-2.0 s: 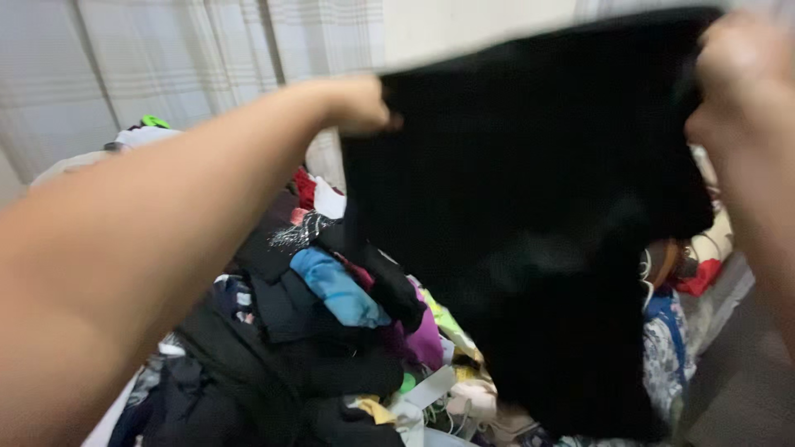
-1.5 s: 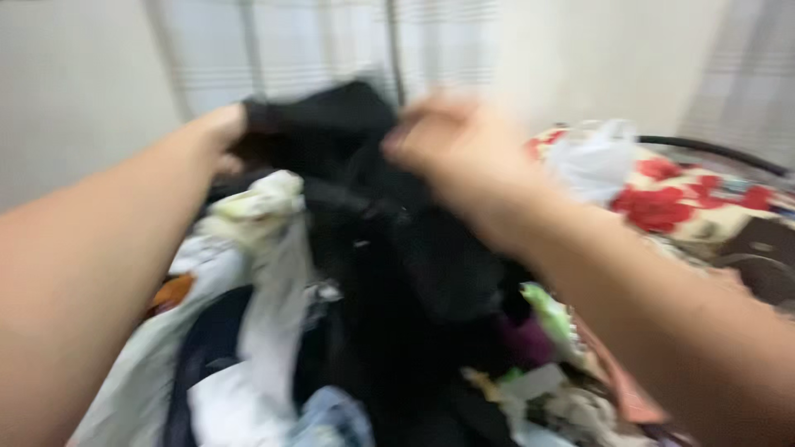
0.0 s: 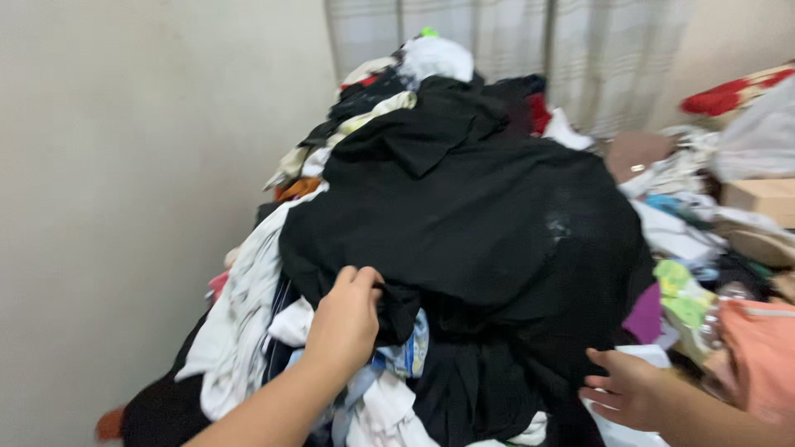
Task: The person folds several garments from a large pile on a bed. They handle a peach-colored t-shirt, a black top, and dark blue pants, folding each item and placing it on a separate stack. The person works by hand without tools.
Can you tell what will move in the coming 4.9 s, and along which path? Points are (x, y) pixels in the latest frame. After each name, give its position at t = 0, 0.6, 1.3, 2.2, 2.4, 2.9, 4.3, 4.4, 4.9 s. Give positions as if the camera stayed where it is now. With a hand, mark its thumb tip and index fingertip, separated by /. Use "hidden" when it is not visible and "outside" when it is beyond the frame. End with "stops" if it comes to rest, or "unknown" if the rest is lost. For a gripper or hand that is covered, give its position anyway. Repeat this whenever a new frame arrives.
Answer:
black t-shirt with red logo: (466, 242) (485, 239) (512, 253) (488, 270) (504, 206) (543, 217) (474, 222) (475, 220) (486, 226)
left hand: (379, 298)/(380, 289) (344, 329)/(342, 318) (212, 268)/(218, 244) (300, 362)/(315, 375) (183, 197)/(243, 194) outside (337, 264)/(296, 265) (334, 256)/(323, 260) (358, 244)/(363, 249)
right hand: (591, 356)/(600, 368) (606, 374)/(610, 377) outside (789, 442)/(786, 437) outside outside (616, 278)/(624, 309) (604, 289)/(618, 315) (592, 283)/(596, 291)

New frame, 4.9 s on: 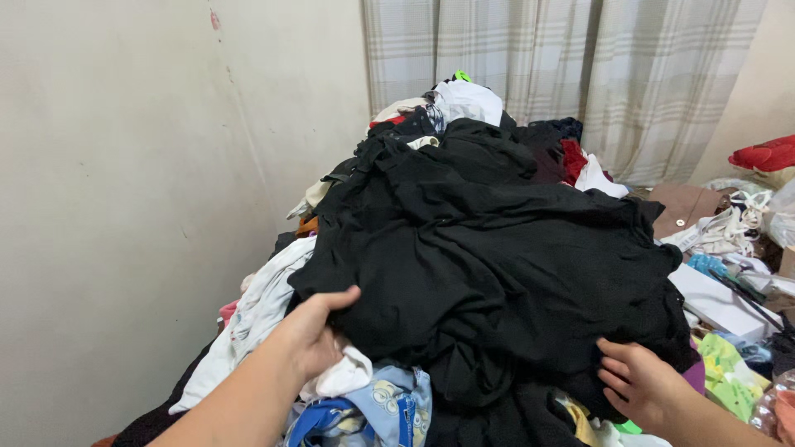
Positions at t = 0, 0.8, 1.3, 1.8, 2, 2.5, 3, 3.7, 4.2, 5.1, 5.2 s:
black t-shirt with red logo: (491, 276) (510, 270) (497, 224) (521, 291) (510, 281) (509, 289) (470, 310) (475, 315) (478, 312) (456, 327) (462, 325)
left hand: (356, 289)/(363, 292) (400, 296)/(419, 292) (267, 218)/(271, 227) (319, 363)/(316, 368) (289, 356)/(316, 351) (395, 419)/(367, 377) (356, 414)/(337, 400) (370, 406)/(355, 408) (330, 407)/(312, 355) outside outside
right hand: (602, 343)/(608, 351) (654, 317)/(656, 330) (781, 280)/(745, 280) outside/(775, 336) (711, 342)/(687, 348) (399, 395)/(410, 388) (386, 378)/(377, 372) (397, 390)/(406, 380) (424, 341)/(425, 338) outside outside

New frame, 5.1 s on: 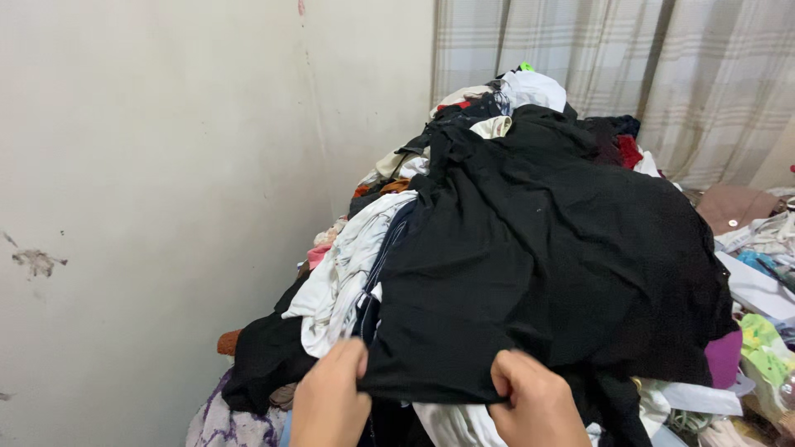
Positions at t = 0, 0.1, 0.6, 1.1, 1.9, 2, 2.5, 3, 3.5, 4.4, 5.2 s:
black t-shirt with red logo: (547, 267) (547, 272) (549, 266) (535, 261) (544, 251) (533, 272) (544, 267) (547, 264) (550, 258) stops
left hand: (355, 393)/(357, 368) (361, 411)/(360, 389) (406, 268)/(404, 262) (439, 223)/(424, 228) (465, 171)/(446, 144) (468, 174)/(451, 157) (450, 174)/(446, 176) (436, 159)/(427, 169) (451, 165)/(430, 152) (454, 158)/(447, 146) (442, 140)/(440, 144)
right hand: (501, 400)/(506, 388) (487, 416)/(498, 403) (512, 308)/(519, 313) (566, 202)/(570, 202) (663, 192)/(670, 199) (657, 204)/(662, 208) (687, 185)/(679, 194) (708, 159)/(697, 174) (730, 153)/(721, 157) (734, 155)/(730, 158) (731, 146)/(723, 151)

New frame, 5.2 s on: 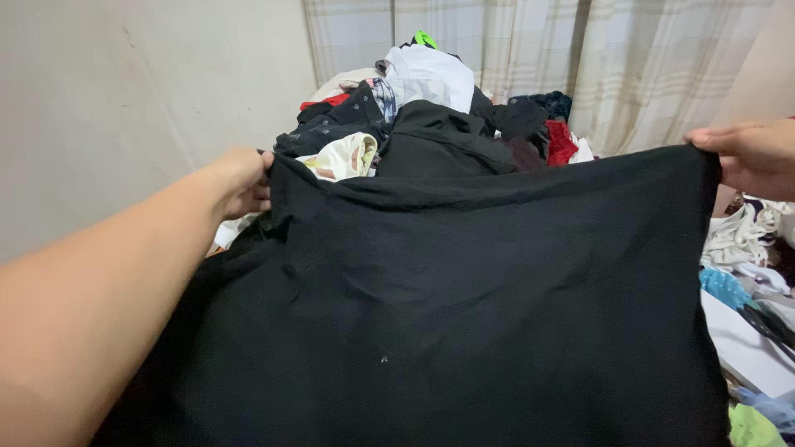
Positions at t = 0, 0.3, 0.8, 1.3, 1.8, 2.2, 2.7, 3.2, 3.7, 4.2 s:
black t-shirt with red logo: (460, 317) (459, 308) (457, 285) (447, 292) (438, 324) (438, 324) (438, 324) (429, 312) (433, 290) (446, 308)
left hand: (282, 160)/(284, 164) (276, 148)/(268, 95) (259, 79)/(234, 79) (308, 150)/(291, 110) (286, 239)/(273, 202) (228, 394)/(233, 367) outside outside outside outside
right hand: (699, 137)/(686, 141) (722, 121)/(706, 121) (724, 87)/(727, 100) (615, 174)/(617, 165) (564, 215)/(584, 193) (572, 336)/(601, 303) outside outside (642, 411)/(646, 433) (721, 434)/(703, 436)

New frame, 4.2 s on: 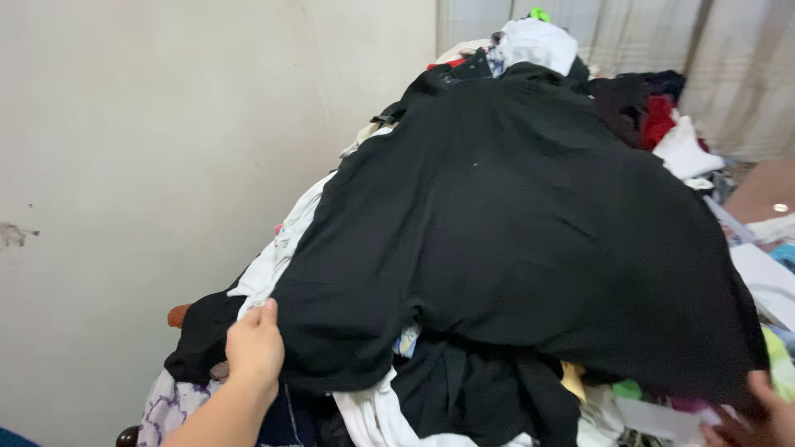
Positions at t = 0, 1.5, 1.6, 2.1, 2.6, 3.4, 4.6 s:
black t-shirt with red logo: (509, 236) (502, 196) (505, 195) (493, 201) (480, 201) (464, 207) (503, 234)
left hand: (271, 303)/(278, 320) (314, 88)/(327, 98) (327, 92)/(340, 111) (309, 198)/(298, 214) (310, 161)/(298, 175) (366, 144)/(371, 127) (422, 127)/(402, 144)
right hand: (733, 372)/(722, 381) outside/(787, 208) (786, 196)/(773, 207) (725, 290)/(727, 321) (643, 182)/(678, 174) (430, 159)/(435, 154) (608, 166)/(593, 153)

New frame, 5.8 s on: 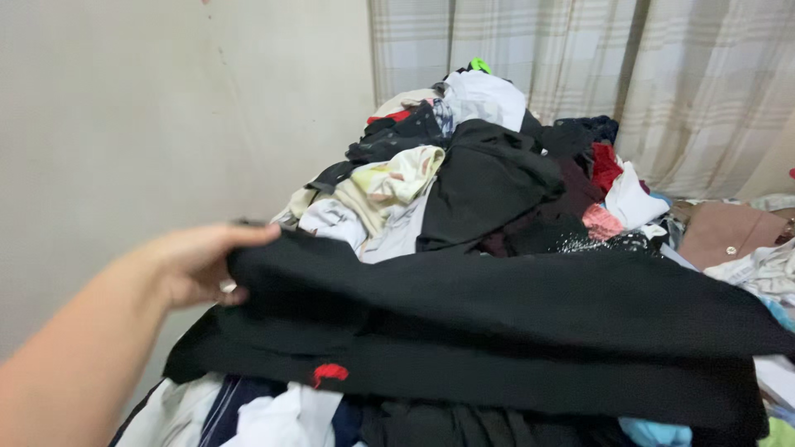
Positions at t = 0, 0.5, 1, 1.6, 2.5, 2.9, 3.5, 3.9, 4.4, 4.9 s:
black t-shirt with red logo: (484, 329) (478, 331) (471, 335) (455, 327) (298, 309) (326, 307) (304, 323) outside outside outside
left hand: (277, 229)/(280, 243) (344, 307)/(327, 267) (560, 385)/(552, 325) (447, 293)/(439, 263) (180, 247)/(237, 258) (232, 297)/(228, 273) (203, 238)/(280, 232) (523, 398)/(620, 413) outside outside
right hand: (692, 260)/(722, 267) (763, 398)/(717, 444) (782, 305)/(792, 278) (562, 339)/(596, 296) (332, 244)/(352, 229) (361, 298)/(368, 310) outside/(80, 397) outside unknown

